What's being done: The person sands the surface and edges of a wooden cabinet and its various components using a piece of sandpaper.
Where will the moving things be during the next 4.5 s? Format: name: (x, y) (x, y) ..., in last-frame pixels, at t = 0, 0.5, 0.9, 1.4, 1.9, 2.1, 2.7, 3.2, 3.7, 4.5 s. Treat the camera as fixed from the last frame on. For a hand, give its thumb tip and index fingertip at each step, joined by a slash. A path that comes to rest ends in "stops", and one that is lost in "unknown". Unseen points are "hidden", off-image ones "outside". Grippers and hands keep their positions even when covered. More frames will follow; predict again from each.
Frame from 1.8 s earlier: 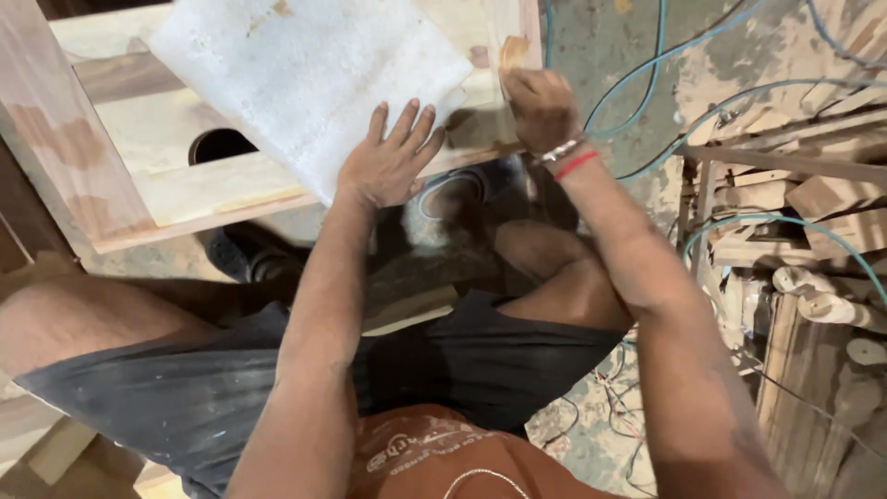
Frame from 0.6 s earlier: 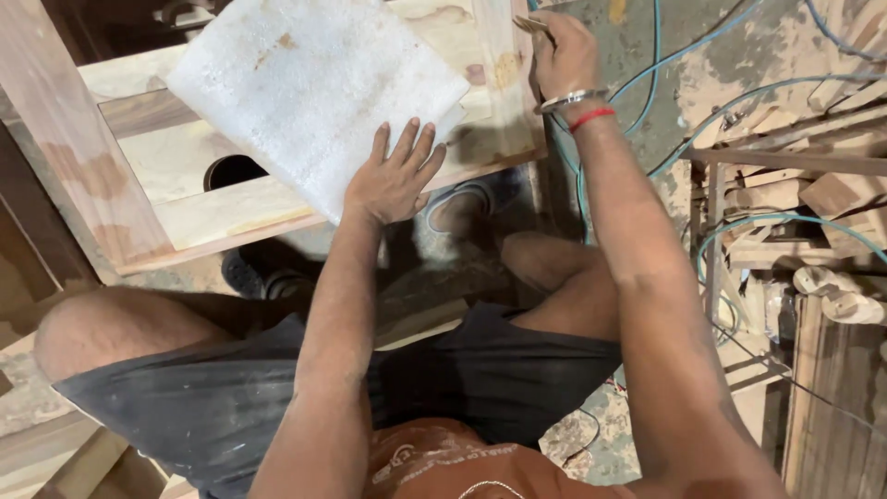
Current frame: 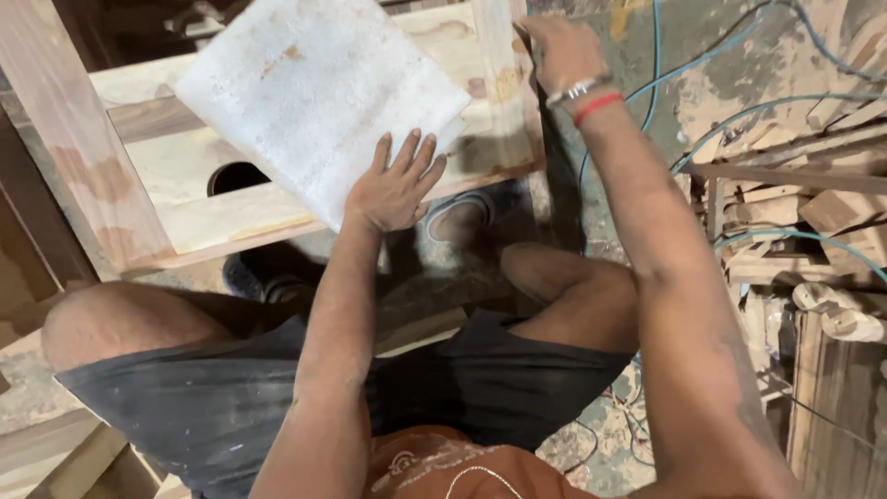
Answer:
small piece of sandpaper: (525, 35) (556, 88) (536, 136) (531, 133) (542, 159) (538, 148) (538, 164) (535, 114) (540, 71) outside
left hand: (424, 205)/(440, 156) (424, 200)/(439, 152) (425, 198)/(439, 151) (424, 199)/(437, 153) (425, 198)/(439, 152) (426, 198)/(439, 153) (425, 200)/(438, 154) (425, 202)/(438, 154) (422, 203)/(441, 158) (421, 183)/(439, 154)
right hand: (538, 52)/(521, 32) (571, 102)/(557, 86) (550, 150)/(537, 129) (536, 155)/(530, 141) (550, 163)/(541, 157) (547, 159)/(539, 144) (545, 173)/(535, 161) (549, 116)/(538, 106) outside/(561, 3) outside

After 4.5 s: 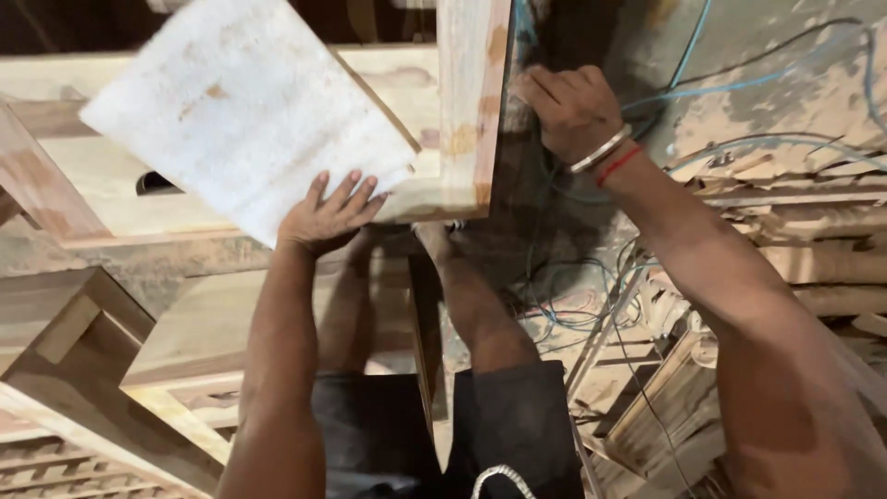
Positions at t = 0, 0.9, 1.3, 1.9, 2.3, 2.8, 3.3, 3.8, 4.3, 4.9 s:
small piece of sandpaper: (523, 87) (541, 21) outside outside outside outside outside outside outside (574, 175)
left hand: (363, 206)/(384, 188) (397, 182)/(351, 131) (429, 119)/(312, 82) (434, 115)/(317, 78) (435, 112)/(319, 76) (435, 109)/(319, 75) (436, 109)/(320, 75) (434, 113)/(316, 78) (435, 110)/(314, 72) (400, 146)/(305, 136)
right hand: (542, 92)/(516, 74) (547, 28)/(556, 8) (556, 15)/outside (535, 9)/outside (514, 10)/outside (551, 22)/(548, 7) outside outside outside (584, 176)/(589, 163)

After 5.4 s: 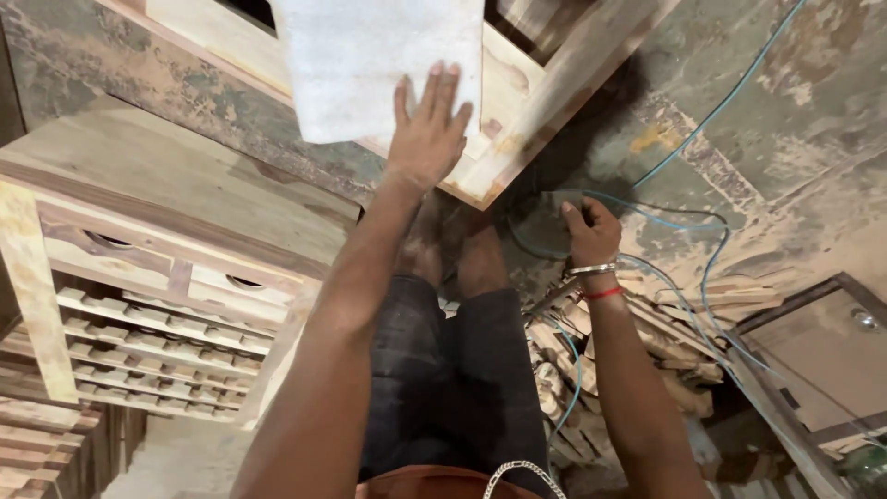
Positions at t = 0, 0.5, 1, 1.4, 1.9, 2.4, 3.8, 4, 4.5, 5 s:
small piece of sandpaper: (565, 207) (527, 197) (415, 127) (399, 95) hidden hidden (597, 99) (563, 89) (470, 59) (601, 136)
folded white foam sheet: (381, 49) (372, 60) (347, 73) (286, 82) (265, 69) (265, 68) (410, 92) (397, 106) (357, 119) (379, 100)
left hand: (460, 128)/(462, 105) (382, 97)/(380, 78) (281, 86)/(292, 63) (177, 99)/(185, 74) (162, 103)/(174, 77) (167, 111)/(181, 89) (360, 128)/(340, 97) (351, 130)/(334, 117) (379, 165)/(341, 110) (451, 76)/(382, 49)
right hand: (566, 207)/(567, 204) (528, 196)/(529, 191) (434, 133)/(422, 127) (420, 97)/(396, 91) (393, 57)/(366, 53) (401, 46)/(382, 45) (617, 103)/(604, 92) (478, 56)/(469, 53) (484, 55)/(471, 58) (625, 133)/(610, 135)

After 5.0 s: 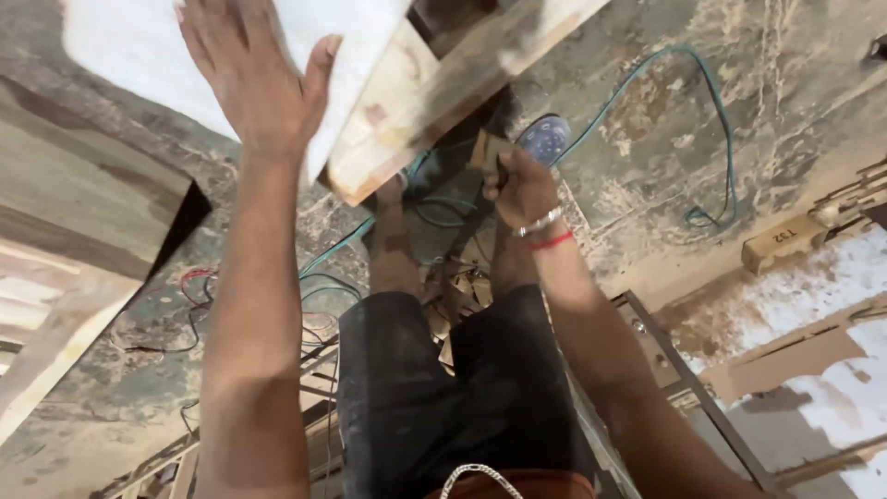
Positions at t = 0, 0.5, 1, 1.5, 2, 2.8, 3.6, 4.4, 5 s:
small piece of sandpaper: (489, 151) (609, 61) (589, 46) (573, 33) (575, 36) (606, 6) hidden hidden outside
folded white foam sheet: (236, 42) (256, 39) stops
left hand: (342, 39)/outside (469, 94)/(393, 61) (475, 99)/(396, 67) (493, 66)/(391, 79) (499, 66)/(393, 76) (497, 67)/(392, 75) (490, 66)/(390, 77) (491, 64)/(389, 74) (475, 73)/(377, 81)
right hand: (511, 154)/(498, 152) (621, 76)/(624, 59) (590, 76)/(584, 50) (570, 65)/(567, 30) (589, 49)/(578, 24) (597, 48)/(595, 15) unknown

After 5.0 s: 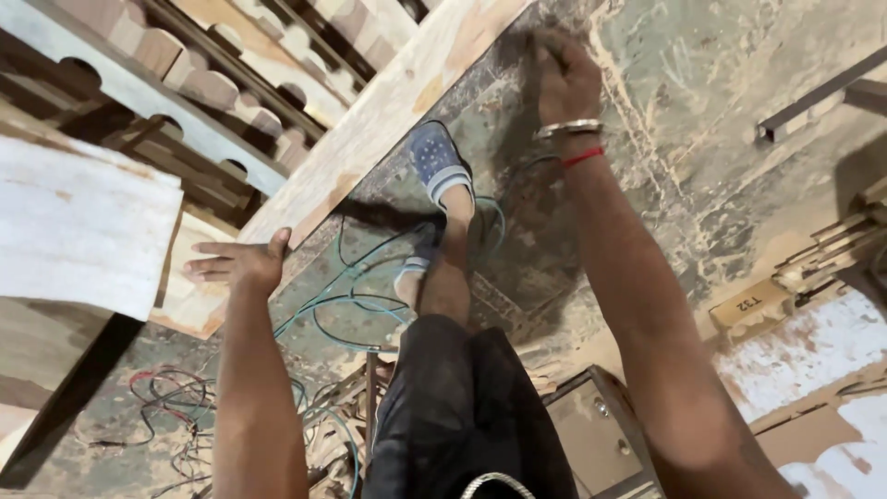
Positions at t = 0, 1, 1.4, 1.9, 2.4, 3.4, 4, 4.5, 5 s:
small piece of sandpaper: (543, 44) (518, 4) (515, 65) outside outside outside outside outside outside
left hand: (286, 229)/(192, 250) (286, 234)/(191, 249) (284, 236)/(189, 251) (284, 232)/(191, 247) (394, 105)/(302, 80) (464, 11)/(352, 8) (465, 4)/(354, 9) outside/(354, 9) outside/(355, 6)
right hand: (543, 47)/(540, 31) (523, 39)/outside (521, 75)/(513, 62) outside outside outside outside outside outside

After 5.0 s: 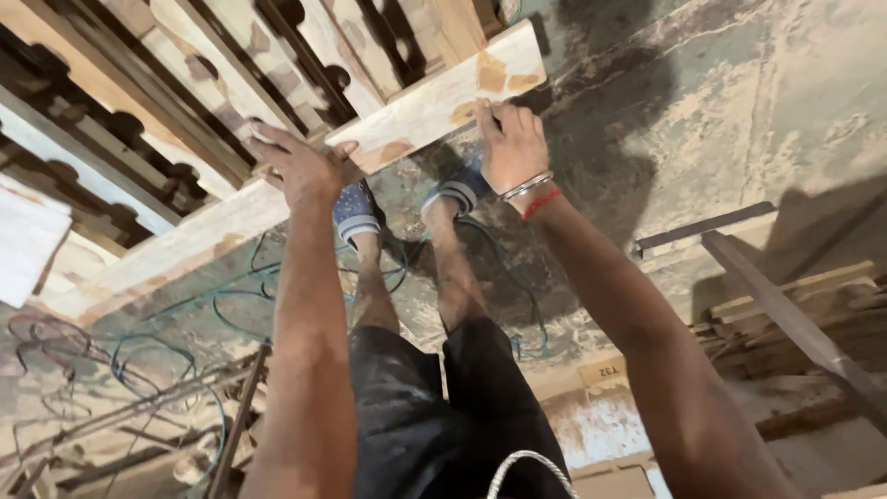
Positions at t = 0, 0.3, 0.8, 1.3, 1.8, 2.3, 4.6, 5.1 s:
small piece of sandpaper: (486, 108) (483, 101) (479, 73) (482, 96) (482, 93) (490, 65) hidden hidden
right hand: (492, 135)/(484, 99) (488, 127)/(479, 94) (495, 96)/(478, 75) (493, 112)/(477, 93) (478, 101)/(478, 84) (493, 97)/(482, 73) unknown

